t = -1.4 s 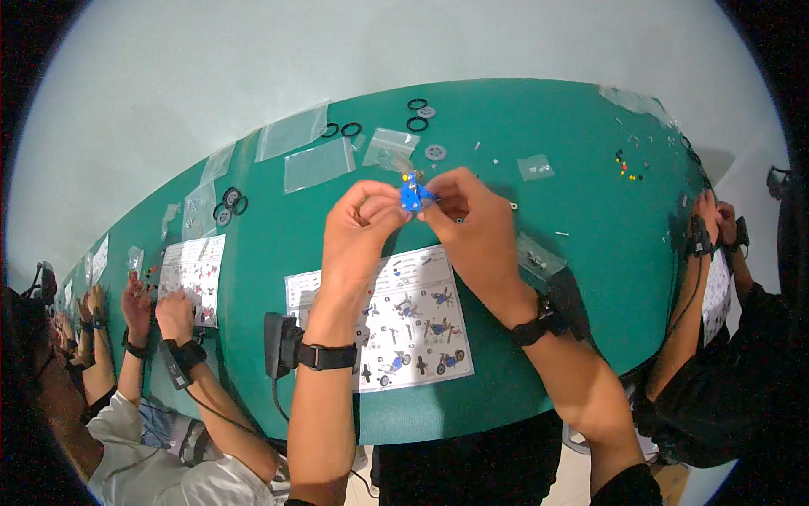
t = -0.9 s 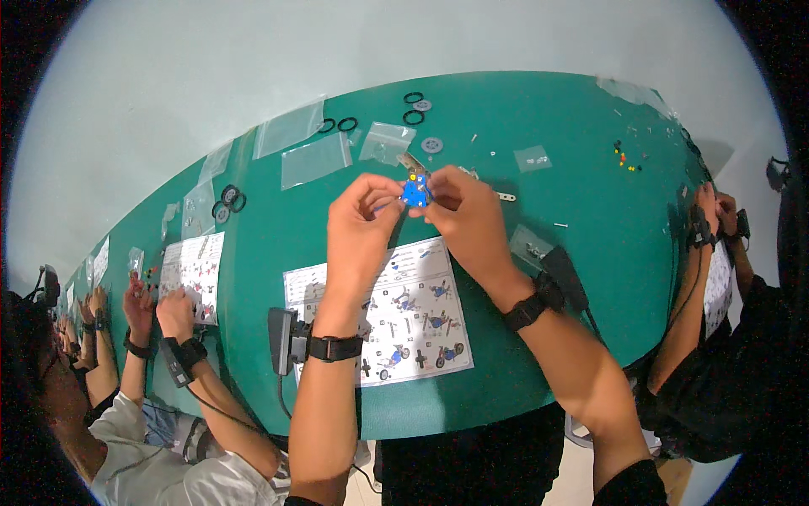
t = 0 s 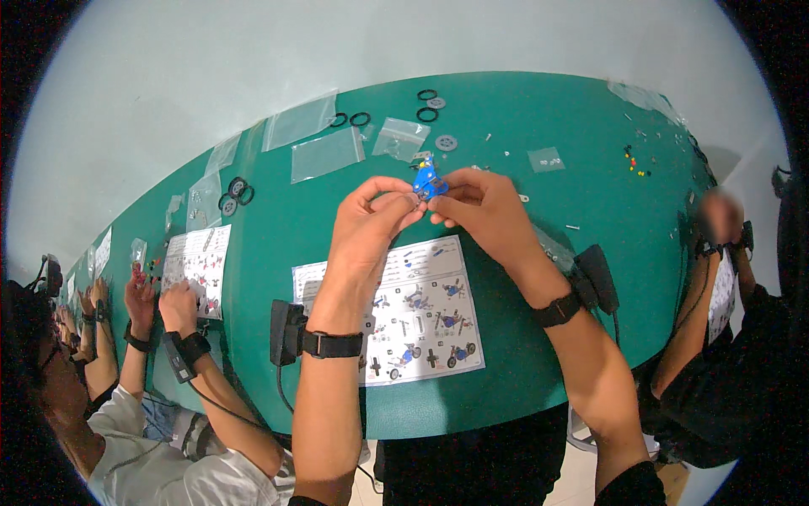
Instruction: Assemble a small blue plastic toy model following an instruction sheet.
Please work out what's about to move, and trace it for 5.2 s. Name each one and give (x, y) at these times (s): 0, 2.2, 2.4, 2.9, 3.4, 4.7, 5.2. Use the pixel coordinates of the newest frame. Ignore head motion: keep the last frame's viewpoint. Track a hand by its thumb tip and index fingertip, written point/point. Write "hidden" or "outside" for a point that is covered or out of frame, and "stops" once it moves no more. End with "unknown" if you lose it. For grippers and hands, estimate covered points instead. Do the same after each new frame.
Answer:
blue toy model assembly: (427, 181) (429, 165) (429, 166) (439, 172) (447, 173) (441, 168) (439, 167)
left hand: (412, 194)/(411, 191) (413, 188)/(410, 182) (415, 187)/(412, 181) (429, 198)/(426, 190) (432, 198)/(428, 194) (419, 194)/(421, 166) (420, 190)/(423, 164)
right hand: (435, 199)/(434, 194) (438, 192)/(441, 176) (436, 191)/(439, 175) (440, 190)/(443, 184) (450, 187)/(450, 187) (445, 186)/(438, 181) (456, 182)/(442, 182)

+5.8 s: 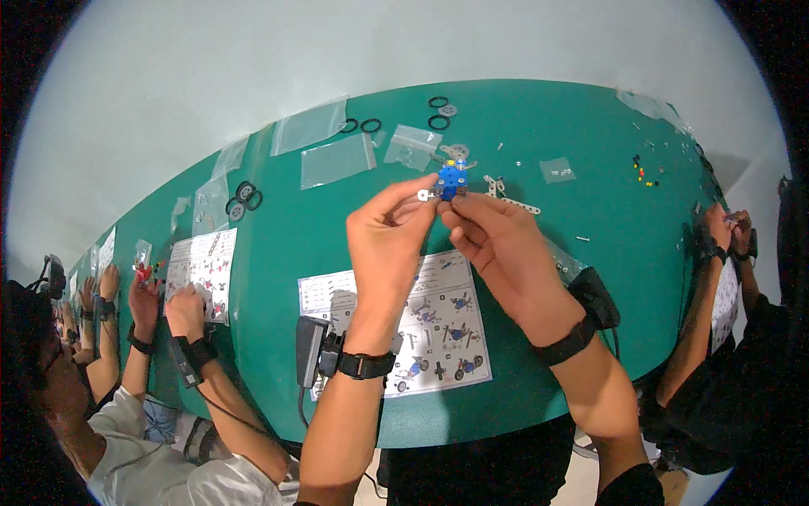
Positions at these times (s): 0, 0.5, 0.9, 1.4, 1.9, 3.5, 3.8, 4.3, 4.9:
blue toy model assembly: (450, 180) (452, 181) (456, 182) (458, 179) (455, 181) (458, 184) (464, 183) (443, 188) (428, 181)
left hand: (434, 202)/(433, 175) (436, 203)/(435, 176) (439, 204)/(437, 179) (440, 207)/(437, 175) (437, 207)/(432, 173) (437, 209)/(440, 183) (440, 212)/(444, 187) (426, 202)/(418, 197) (413, 197)/(402, 193)

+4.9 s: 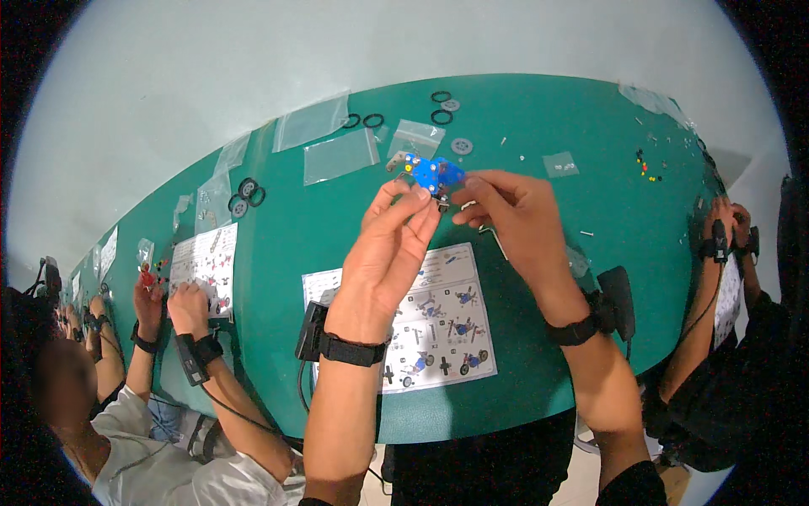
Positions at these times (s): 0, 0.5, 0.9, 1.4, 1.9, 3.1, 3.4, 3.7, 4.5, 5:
blue toy model assembly: (434, 176) (444, 182) (444, 183) (443, 183) (446, 184) (448, 185) (442, 183) stops
left hand: (419, 192)/(407, 187) (431, 195)/(418, 187) (429, 196)/(418, 188) (431, 197)/(420, 188) (438, 200)/(424, 190) (439, 201)/(427, 191) (432, 199)/(426, 193) (428, 194)/(426, 183) (425, 194)/(419, 189) (422, 196)/(409, 190)
right hand: (470, 184)/(460, 186) (480, 175)/(477, 180) (474, 184)/(474, 187) (468, 192)/(472, 191) (474, 189)/(476, 192) (469, 199)/(477, 193) (464, 201)/(470, 193) (465, 197)/(469, 183) (474, 193)/(477, 175) (500, 207)/(495, 197)

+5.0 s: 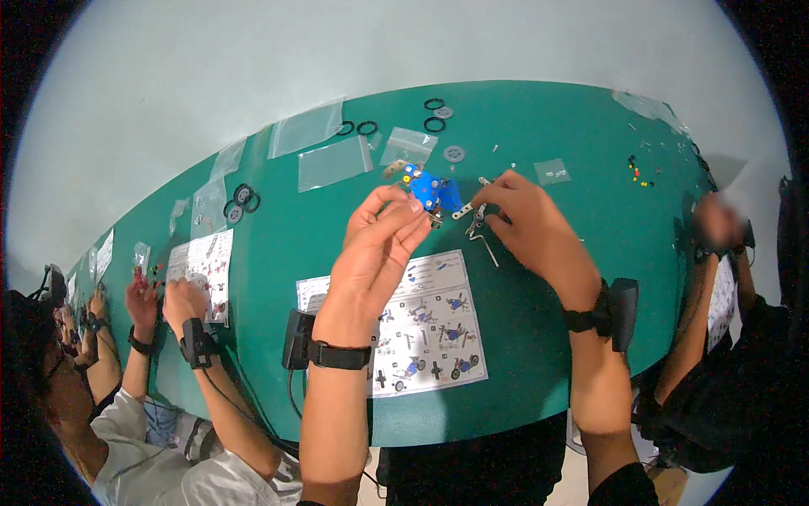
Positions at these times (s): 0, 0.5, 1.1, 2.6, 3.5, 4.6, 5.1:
blue toy model assembly: (429, 188) (429, 191) (429, 194) (400, 182) (373, 178) stops
small silver wrench: (477, 221) (483, 223) (515, 174) (463, 196) hidden hidden hidden
left hand: (414, 204)/(401, 198) (412, 202)/(402, 196) (412, 203)/(400, 197) (383, 197)/(371, 194) (363, 191)/(350, 193) stops
right hand: (491, 214)/(486, 204) (502, 222)/(504, 213) (492, 184)/(496, 190) (482, 194)/(483, 208) (430, 178)/(428, 177) (406, 166)/(413, 164) (407, 166)/(412, 167)

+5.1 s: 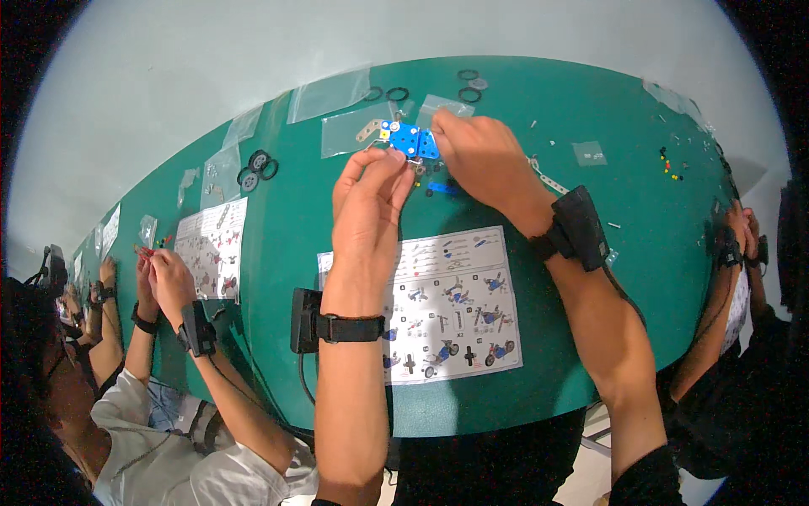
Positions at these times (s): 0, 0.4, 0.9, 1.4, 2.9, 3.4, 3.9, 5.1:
blue toy model assembly: (410, 140) (409, 140) (409, 141) hidden (425, 184) (422, 173) stops
right hand: (443, 134)/(449, 135) (446, 137)/(452, 137) (450, 139)/(455, 137) (448, 145)/(448, 142) (476, 146)/(481, 146) (483, 149)/(487, 157) (476, 151)/(479, 162) (475, 157)/(477, 165)

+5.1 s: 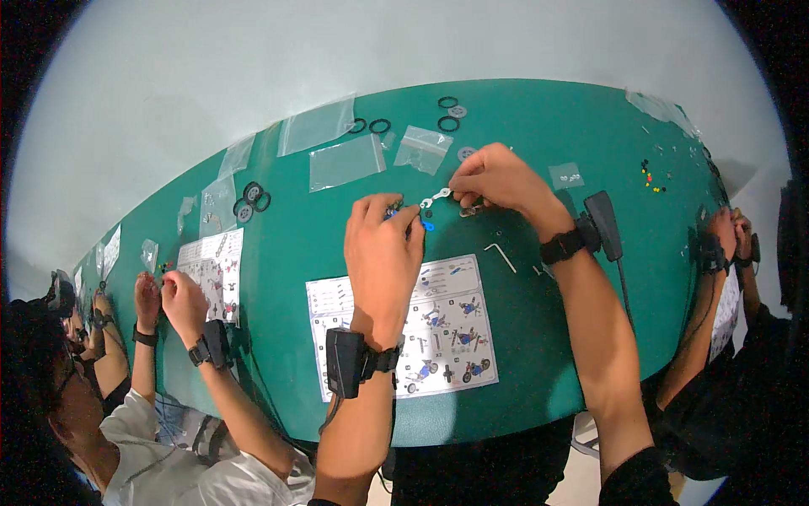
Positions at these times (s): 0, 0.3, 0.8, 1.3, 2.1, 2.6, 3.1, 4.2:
small silver wrench: (439, 196) (438, 197) (437, 197) (437, 203) (451, 178) (459, 160) (449, 168) (447, 212)
left hand: (413, 220)/(412, 209) (415, 220)/(413, 209) (416, 222)/(414, 209) (416, 224)/(414, 210) (416, 215)/(414, 205) (419, 206)/(415, 199) (417, 198)/(420, 200) (418, 208)/(425, 209)
right hand: (452, 186)/(455, 193) (451, 187)/(454, 194) (451, 187)/(452, 193) (454, 193)/(459, 199) (465, 180)/(468, 192) (475, 161)/(481, 174) (462, 166)/(468, 180) (468, 217)/(464, 213)

